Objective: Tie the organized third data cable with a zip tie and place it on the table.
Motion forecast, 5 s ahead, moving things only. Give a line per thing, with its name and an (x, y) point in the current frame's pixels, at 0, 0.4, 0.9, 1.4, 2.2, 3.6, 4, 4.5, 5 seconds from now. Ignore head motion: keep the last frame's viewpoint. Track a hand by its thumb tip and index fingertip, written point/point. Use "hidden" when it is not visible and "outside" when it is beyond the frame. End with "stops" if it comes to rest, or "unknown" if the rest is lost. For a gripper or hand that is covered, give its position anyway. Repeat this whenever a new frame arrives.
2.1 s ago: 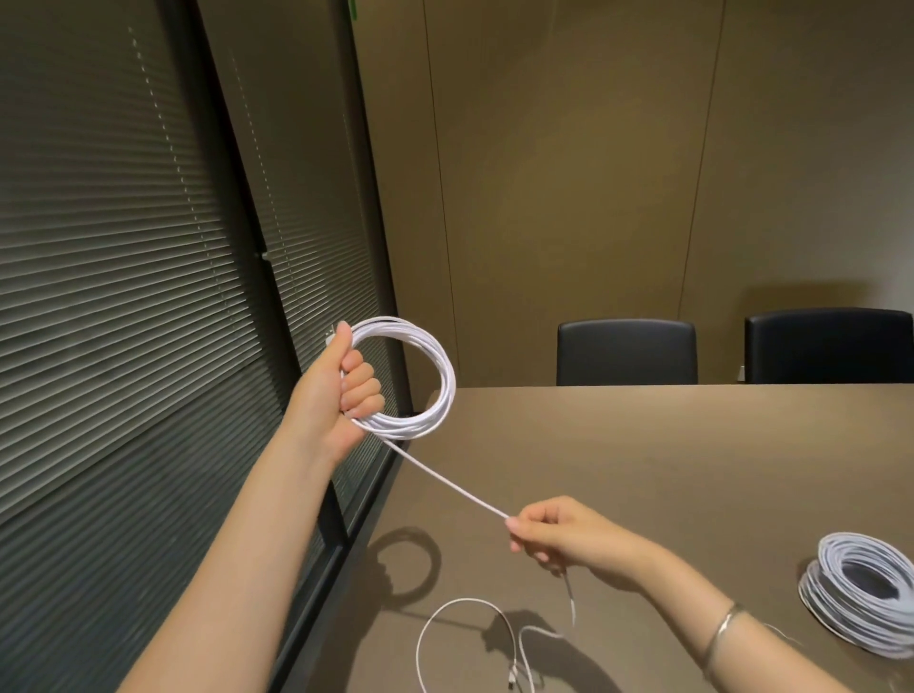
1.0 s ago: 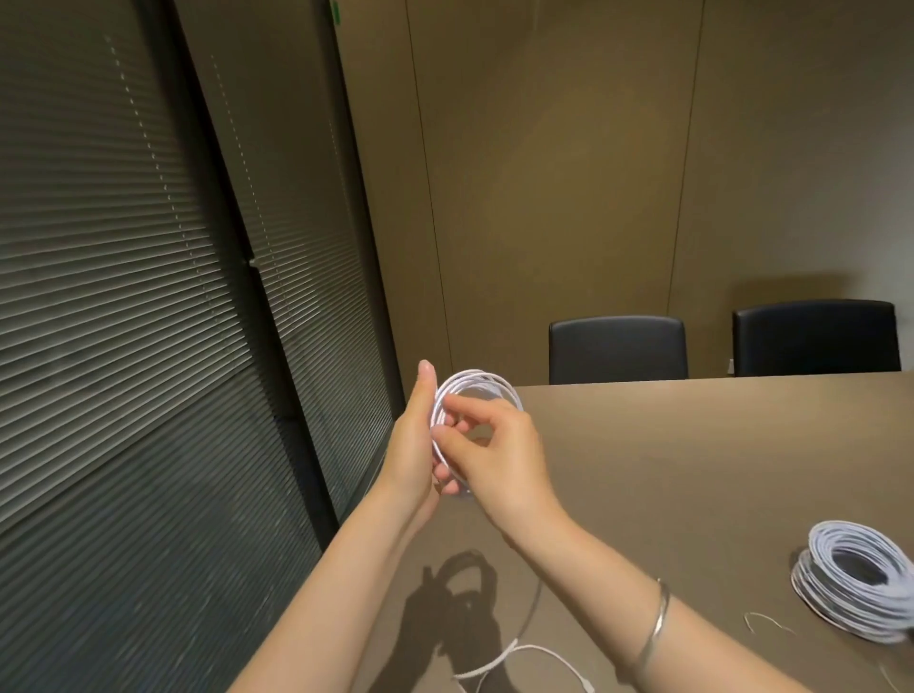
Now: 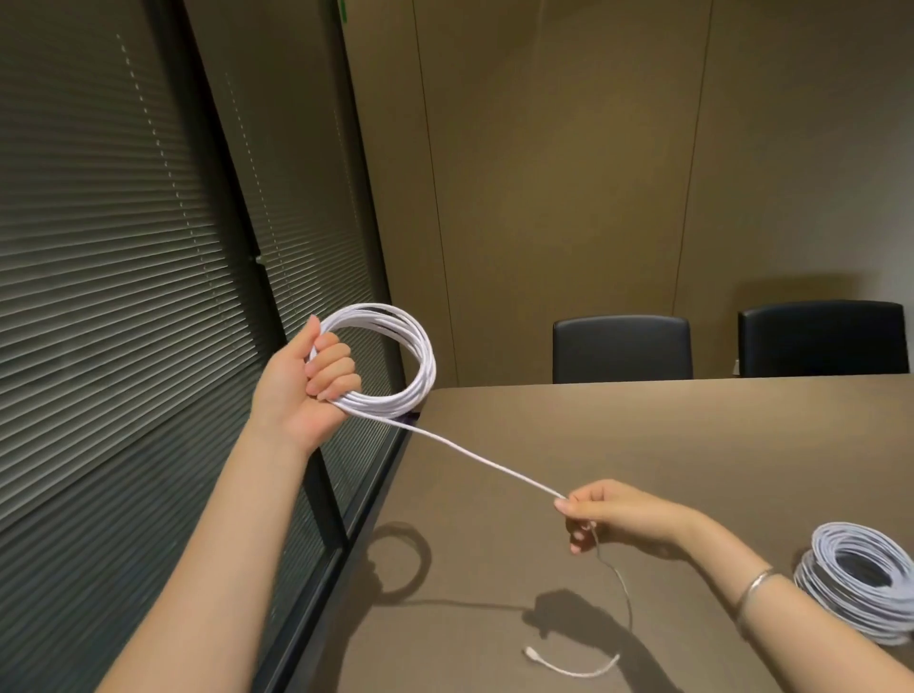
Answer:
white USB data cable: (374, 361) (371, 371) (456, 420) (483, 418) (452, 389) (510, 470) (507, 476) (502, 505) (521, 553)
left hand: (322, 317)/(320, 347) (327, 319)/(326, 352) (447, 361)/(446, 404) (475, 370)/(499, 402) (394, 329)/(379, 373) (475, 381)/(479, 423) (475, 384)/(476, 425) (502, 491)/(485, 470) (533, 510)/(515, 516)
right hand: (547, 503)/(581, 524) (577, 458)/(580, 467) (477, 399)/(466, 384) (465, 417)/(483, 401) (495, 540)/(505, 555) (497, 404)/(492, 393) (503, 452)/(514, 398) (512, 460)/(512, 434) (543, 502)/(560, 506)

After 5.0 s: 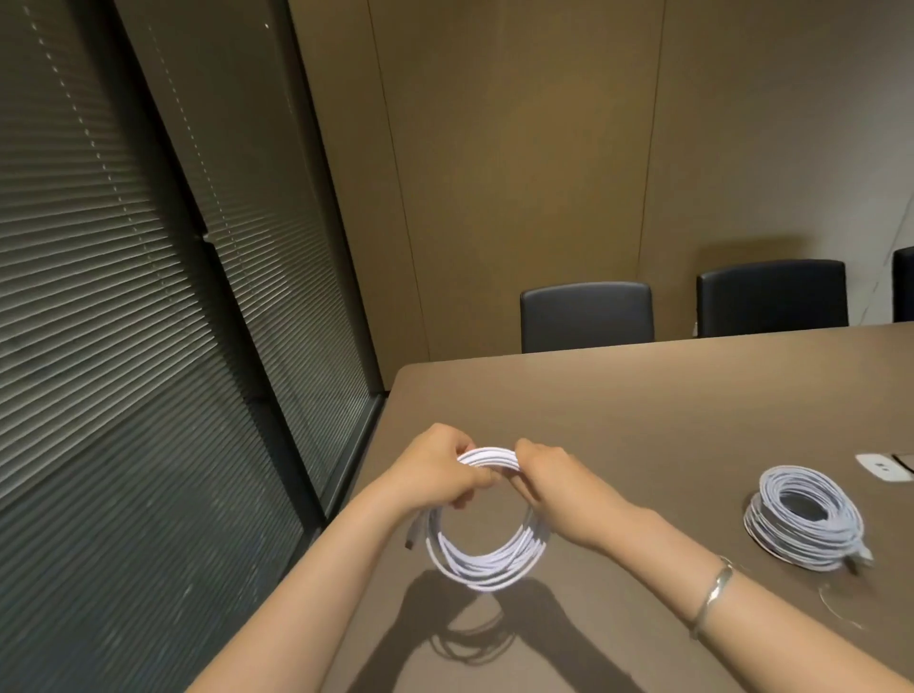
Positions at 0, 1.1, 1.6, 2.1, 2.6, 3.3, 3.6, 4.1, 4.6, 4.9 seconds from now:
white USB data cable: (486, 519) (739, 627) (736, 629) (742, 633) (785, 645) (863, 688) (862, 675) (871, 664) (869, 666) (882, 668)
thin white twist tie: (834, 610) (834, 610) (748, 530) (748, 531) (826, 542) outside outside outside outside outside
left hand: (496, 476)/(479, 483) (723, 561)/(720, 588) (706, 570)/(712, 596) (714, 550)/(722, 600) (743, 535)/(754, 594) (813, 552)/(845, 646) (800, 545)/(828, 625) (797, 545)/(832, 610) (793, 541)/(813, 594) (800, 539)/(846, 616)
right hand: (506, 468)/(523, 470) (777, 568)/(788, 592) (737, 561)/(747, 557) (720, 556)/(723, 558) (765, 552)/(760, 560) (839, 591)/(849, 597) (829, 575)/(833, 585) (874, 587)/(865, 584) (869, 612)/(850, 610) (859, 591)/(867, 596)

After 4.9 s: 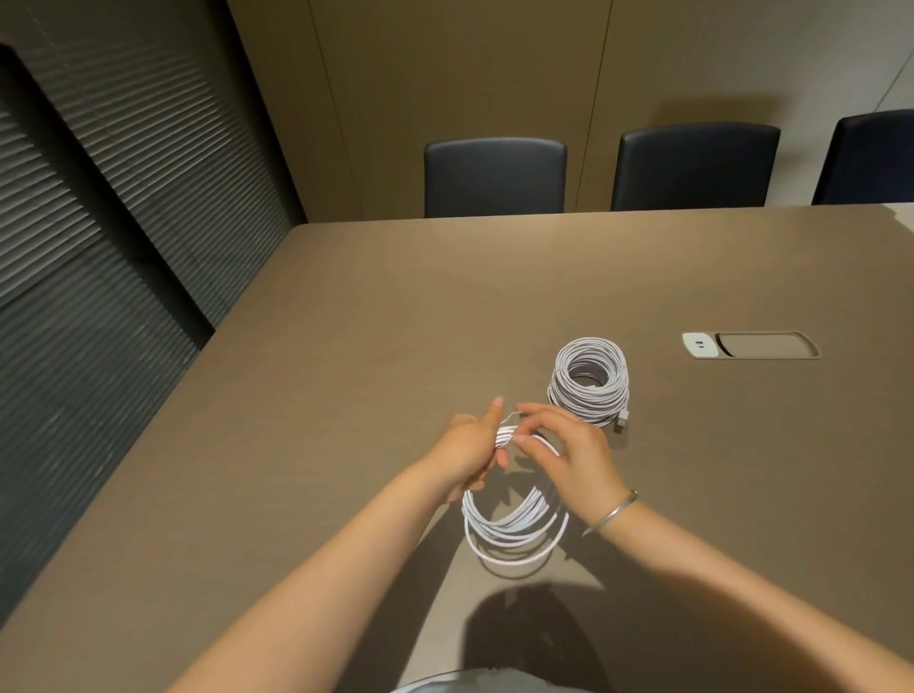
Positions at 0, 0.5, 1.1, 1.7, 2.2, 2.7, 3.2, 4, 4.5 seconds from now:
white USB data cable: (514, 496) (518, 511) (516, 503) (474, 432) (508, 485) (514, 504) (517, 512) (523, 503) (529, 504)
thin white twist tie: (510, 421) (514, 444) (525, 439) (524, 428) (526, 428) (528, 443) (523, 445) (537, 447) (543, 450)
left hand: (499, 395)/(503, 457) (514, 406)/(510, 477) (515, 447)/(529, 465) (506, 443)/(509, 433) (514, 441)/(505, 461) (528, 457)/(510, 474) (530, 463)/(505, 471) (566, 456)/(514, 477) (555, 456)/(542, 414)
right hand: (517, 438)/(518, 442) (516, 436)/(519, 441) (528, 429)/(531, 433) (532, 425)/(530, 432) (546, 423)/(536, 406) (531, 439)/(529, 439) (526, 440)/(527, 445) (538, 442)/(536, 446) (540, 452)/(546, 444)

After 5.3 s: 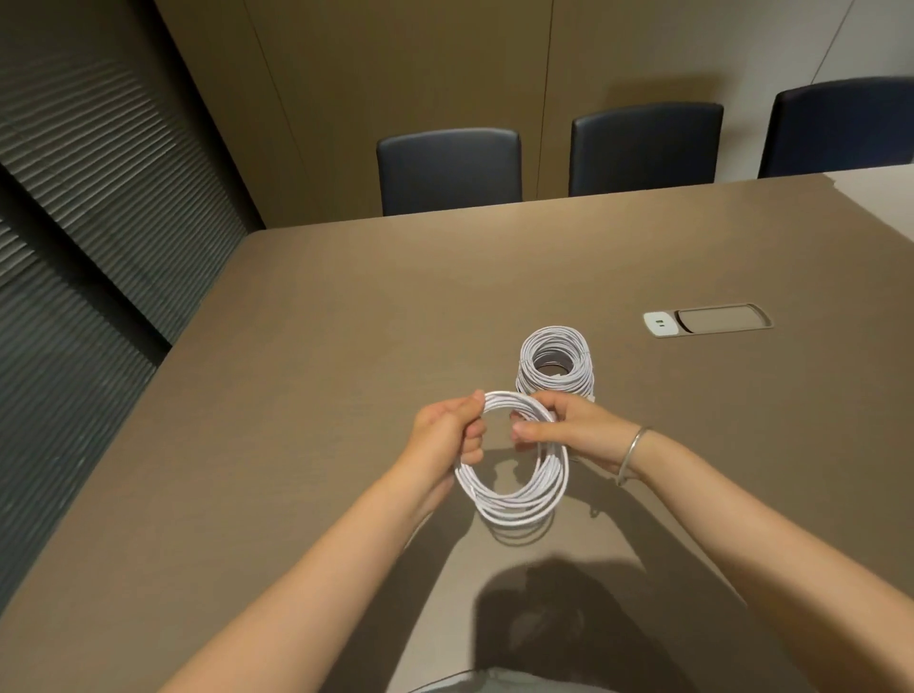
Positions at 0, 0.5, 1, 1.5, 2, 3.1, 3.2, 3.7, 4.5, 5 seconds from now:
white USB data cable: (511, 459) (547, 424) (560, 351) (556, 348) (547, 391) (508, 433) (505, 441) (501, 443) (507, 441) (510, 441)
thin white twist tie: hidden hidden hidden (553, 440) (553, 440) (553, 440) (553, 440) (550, 434) (529, 406) (512, 384)
left hand: (484, 395)/(476, 414) (525, 431)/(513, 413) (528, 349)/(539, 348) (531, 344)/(518, 339) (552, 369)/(554, 347) (527, 403)/(516, 415) (524, 411)/(513, 424) (505, 401)/(501, 422) (508, 381)/(508, 417) (511, 383)/(503, 405)
right hand: (507, 434)/(510, 422) (559, 393)/(567, 399) (578, 350)/(581, 341) (580, 338)/(580, 326) (547, 363)/(541, 346) (554, 416)/(559, 415) (564, 441)/(566, 439) (560, 440)/(559, 442) (528, 413)/(532, 420) (528, 402)/(528, 404)

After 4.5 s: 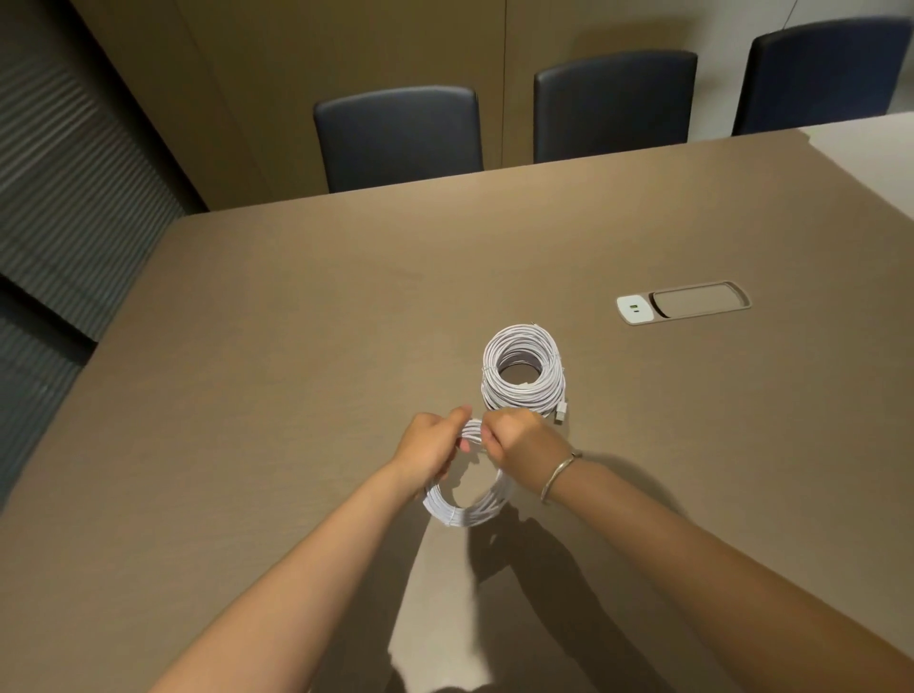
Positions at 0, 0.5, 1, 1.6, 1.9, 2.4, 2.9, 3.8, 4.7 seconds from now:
white USB data cable: (468, 474) (470, 477) (462, 503) (453, 502) (449, 500) (449, 506) (451, 488) (448, 516) (464, 488)
thin white twist tie: (461, 517) (457, 521) (434, 543) (421, 539) (418, 538) (420, 548) (424, 532) (415, 559) (426, 526)
thin white twist tie: (492, 428) (470, 411) (468, 443) (471, 447) (467, 446) (460, 446) (459, 429) (455, 448) (476, 432)
left hand: (466, 403)/(467, 446) (470, 406)/(461, 435) (472, 442)/(460, 459) (480, 462)/(449, 465) (474, 462)/(441, 465) (471, 462)/(446, 466) (466, 445)/(440, 456) (476, 473)/(448, 478) (486, 447)/(460, 461)
right hand: (490, 441)/(495, 448) (489, 433)/(489, 432) (474, 439)/(476, 438) (479, 449)/(475, 450) (469, 446)/(472, 445) (463, 438)/(468, 441) (463, 439)/(462, 431) (465, 437)/(459, 442) (482, 432)/(476, 420)

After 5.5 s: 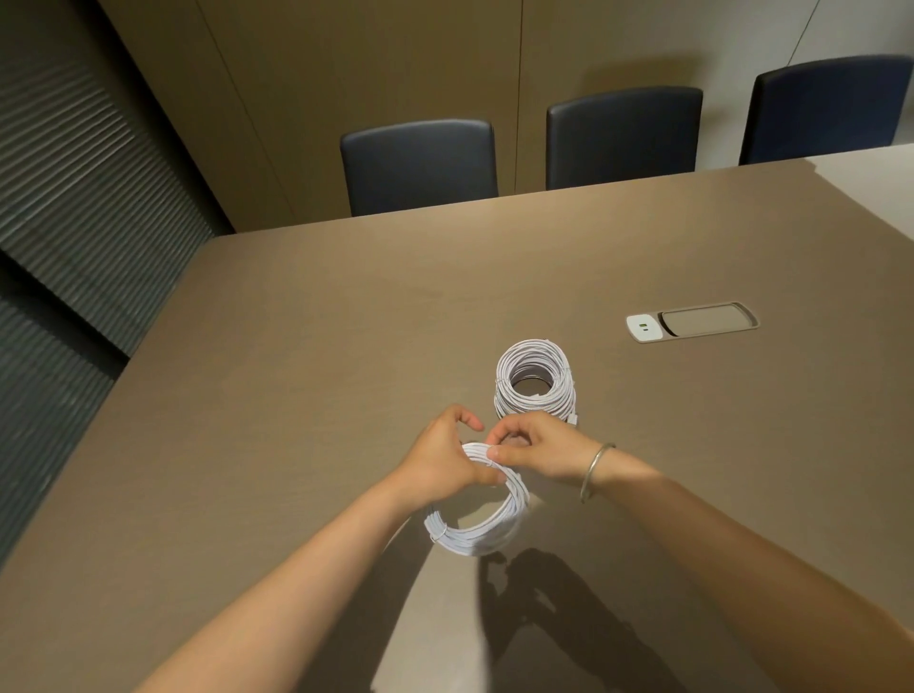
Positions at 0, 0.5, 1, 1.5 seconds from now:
white USB data cable: (477, 499) (500, 407) (535, 361) (539, 364)
thin white twist tie: (438, 532) (463, 373) hidden hidden
thin white twist tie: (487, 449) (509, 448) hidden hidden
left hand: (504, 475)/(476, 427) (470, 389)/(470, 390) (505, 373)/(501, 364) (556, 395)/(520, 346)
right hand: (487, 452)/(488, 450) (530, 424)/(537, 412) (565, 368)/(579, 349) (567, 375)/(566, 357)

